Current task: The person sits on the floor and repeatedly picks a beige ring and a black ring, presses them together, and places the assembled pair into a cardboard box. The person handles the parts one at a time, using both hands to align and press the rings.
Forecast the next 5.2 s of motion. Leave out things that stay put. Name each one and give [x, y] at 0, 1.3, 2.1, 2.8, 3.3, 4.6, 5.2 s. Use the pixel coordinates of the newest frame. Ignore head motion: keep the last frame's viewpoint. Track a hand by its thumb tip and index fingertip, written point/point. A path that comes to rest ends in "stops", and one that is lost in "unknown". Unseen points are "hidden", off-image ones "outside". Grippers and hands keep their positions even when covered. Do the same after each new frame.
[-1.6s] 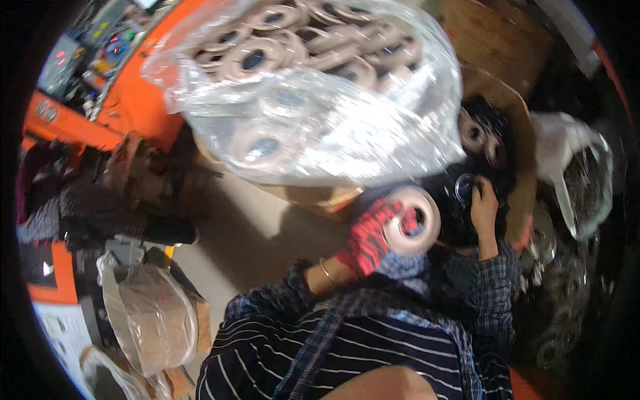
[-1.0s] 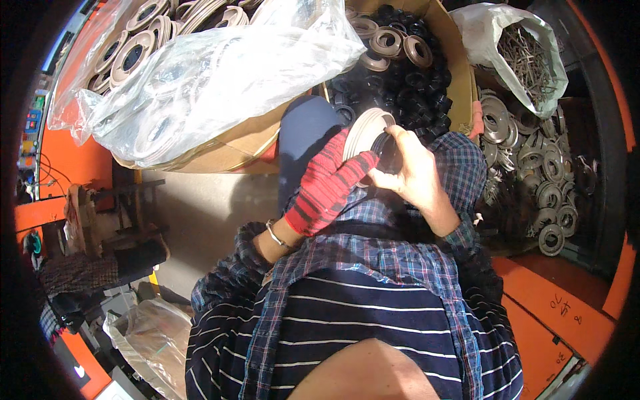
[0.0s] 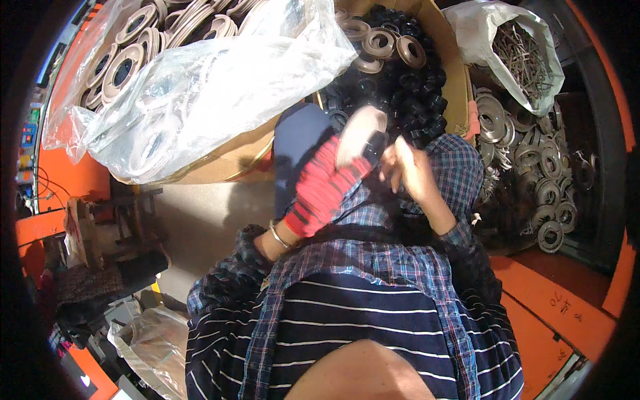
beige plastic ring: [360, 138] [125, 74] stops
black threaded ring: [375, 147] [125, 74] stops
beige plastic ring: [411, 51] [411, 51] [412, 50] [380, 92] [362, 147] [376, 150] [389, 164]
black threaded ring: hidden hidden hidden [376, 124] [391, 168] hidden [386, 161]
left hand: [366, 170]/[358, 141] [329, 160]/[331, 136] [345, 151]/[345, 133] [341, 132]/[339, 115] [358, 157]/[367, 140] [377, 187]/[369, 144] [367, 202]/[391, 172]
right hand: [385, 148]/[372, 152] [377, 93]/[384, 85] [398, 76]/[400, 71] [373, 129]/[369, 119] [395, 166]/[393, 150] [386, 139]/[374, 144] [383, 184]/[370, 153]

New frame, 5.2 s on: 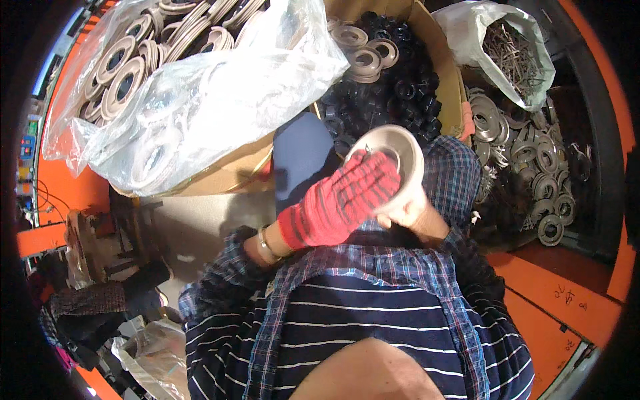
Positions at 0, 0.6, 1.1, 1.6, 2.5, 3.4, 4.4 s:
beige plastic ring: [388, 168] [127, 91] stops
black threaded ring: [384, 165] [126, 91] stops
beige plastic ring: [363, 61] [363, 61] [377, 78] [386, 137] [389, 174] [384, 155] [386, 185]
black threaded ring: hidden hidden hidden [430, 94] [395, 168] hidden [384, 183]
beige plastic ring: [362, 74] [362, 74] [367, 90] [377, 163] hidden hidden [381, 151]
left hand: [367, 206]/[390, 176] [135, 93]/[80, 81] [329, 139]/[325, 119] [363, 133]/[358, 123] [376, 175]/[374, 149] [384, 188]/[376, 148] [376, 224]/[392, 190]
right hand: [383, 188]/[368, 158] [359, 90]/[365, 78] [370, 107]/[377, 91] [419, 109]/[424, 103] [402, 155]/[401, 143] [387, 152]/[386, 142] [399, 188]/[380, 172]

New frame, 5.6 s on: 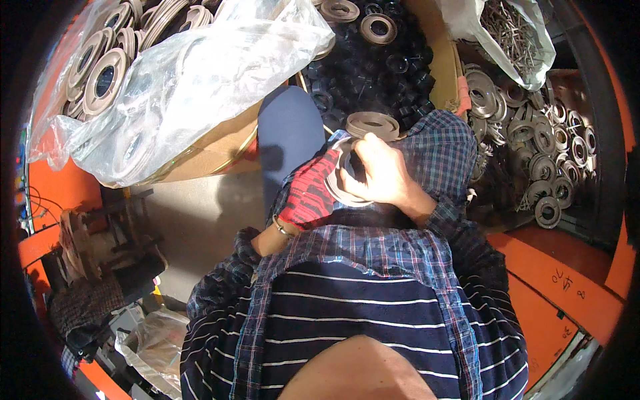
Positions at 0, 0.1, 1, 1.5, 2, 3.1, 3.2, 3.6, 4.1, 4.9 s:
beige plastic ring: [348, 173] [349, 176] [183, 105] [107, 81] stops
black threaded ring: [356, 168] [352, 169] [183, 102] [106, 81] stops
beige plastic ring: [372, 126] [372, 126] [371, 110] [327, 139] [336, 132] [371, 135] [371, 136] [369, 133] [359, 132] [82, 72]
black threaded ring: hidden hidden hidden [392, 113] [352, 132] hidden hidden hidden [375, 138] [102, 59]
left hand: [335, 174]/[340, 154] [332, 175]/[337, 153] [155, 68]/[134, 31] [321, 152]/[324, 132] [334, 146]/[335, 120] [376, 172]/[365, 131] [374, 169]/[362, 129] [367, 166]/[365, 131] [354, 149]/[350, 127] [136, 69]/[107, 46]
right hand: [343, 169]/[355, 150] [345, 173]/[353, 154] [362, 131]/[376, 114] [377, 115]/[392, 109] [351, 151]/[360, 142] [389, 120]/[369, 119] [386, 120]/[363, 126] [380, 127]/[366, 130] [353, 150]/[379, 117] [351, 97]/[355, 100]

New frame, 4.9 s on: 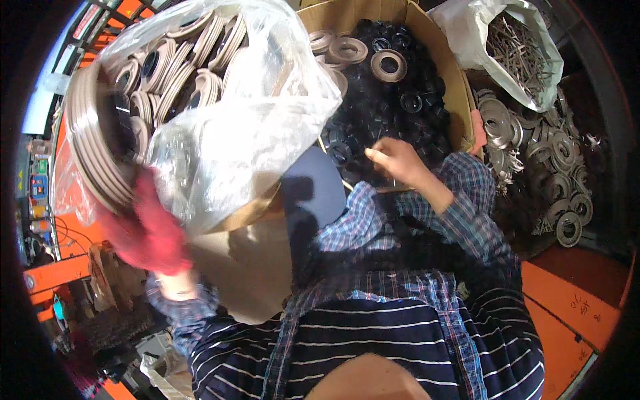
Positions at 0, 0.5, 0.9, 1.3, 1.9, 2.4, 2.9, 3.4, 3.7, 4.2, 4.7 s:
beige plastic ring: [102, 138] [125, 84] stops
black threaded ring: [120, 125] [125, 85] stops
beige plastic ring: [335, 82] [344, 84] [426, 114] [341, 205] [355, 215] [359, 215] [361, 223] [359, 217] [380, 221] [363, 221] [391, 241]
black threaded ring: hidden hidden hidden [395, 145] [369, 219] [375, 218] [376, 225] [374, 219] [375, 220] [376, 221] hidden
beige plastic ring: hidden hidden [416, 142] [415, 145] [412, 154] stops
left hand: [156, 163]/[121, 138] [340, 224]/[344, 199] [349, 184]/[352, 163] [332, 203]/[332, 184] [355, 214]/[356, 191] [376, 226]/[361, 189] [370, 219]/[364, 192] [367, 216]/[359, 187] [388, 234]/[374, 197] [362, 217]/[362, 196] [381, 254]/[395, 231]
right hand: [368, 149]/[372, 150] [345, 112]/[345, 103] [412, 141]/[427, 134] [380, 151]/[388, 140] [380, 184]/[373, 165] [376, 204]/[381, 181] [373, 215]/[383, 178] [378, 214]/[389, 177] [399, 180]/[378, 202] [370, 214]/[388, 184] [400, 203]/[366, 209]

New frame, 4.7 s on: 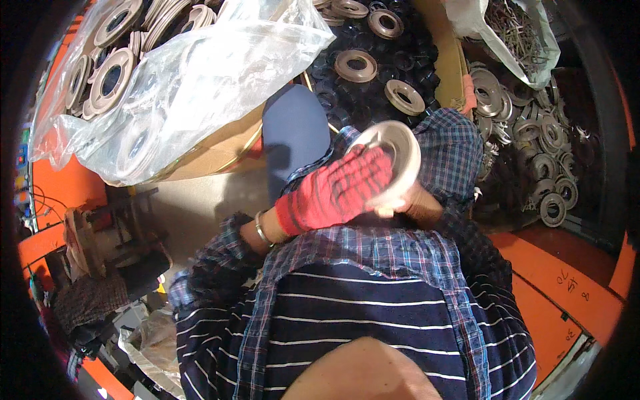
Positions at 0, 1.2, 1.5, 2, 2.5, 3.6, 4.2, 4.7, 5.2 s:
beige plastic ring: [386, 163] [130, 30] [130, 30] [130, 30] [130, 30] hidden hidden hidden hidden
beige plastic ring: [404, 97] [329, 121] [351, 126] [356, 120] [357, 123] [101, 29] [133, 28] stops
black threaded ring: hidden [401, 89] [365, 128] [374, 127] [374, 127] [98, 32] [132, 27] stops
beige plastic ring: [355, 66] [355, 66] [355, 66] [355, 66] [355, 66] [353, 64] [328, 100] [338, 125] [346, 132]
black threaded ring: hidden hidden hidden hidden hidden hidden [384, 70] [358, 118] [366, 133]
left hand: [367, 197]/[385, 167] [331, 122]/[327, 102] [343, 135]/[346, 112] [361, 150]/[351, 115] [362, 142]/[351, 109] unknown
right hand: [389, 145]/[352, 151] [398, 95]/[399, 89] [372, 113]/[366, 97] [359, 137]/[375, 111] [363, 145]/[377, 109] [348, 79]/[357, 70] [361, 85]/[368, 85] [370, 106]/[365, 96] [355, 152]/[370, 111]

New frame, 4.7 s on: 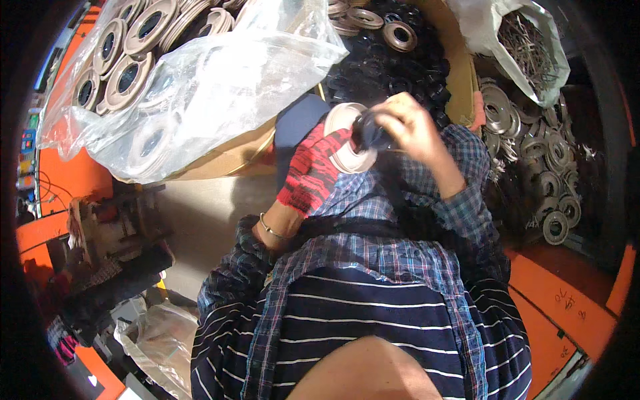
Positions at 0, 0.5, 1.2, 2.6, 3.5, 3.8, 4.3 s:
beige plastic ring: [350, 138] [359, 146] [360, 140] [375, 135] [135, 10] stops
black threaded ring: [370, 131] [377, 147] [376, 143] hidden [132, 10] stops
left hand: [340, 154]/[339, 130] [357, 157]/[356, 131] [367, 161]/[356, 128] [374, 169]/[364, 134] [391, 145]/[402, 123] [382, 136]/[388, 126] [390, 135]/[392, 122]
right hand: [382, 120]/[378, 109] [366, 165]/[382, 125] [366, 147]/[374, 136] [387, 124]/[370, 130] [435, 79]/[437, 77] [389, 95]/[386, 93] [418, 55]/[421, 53]

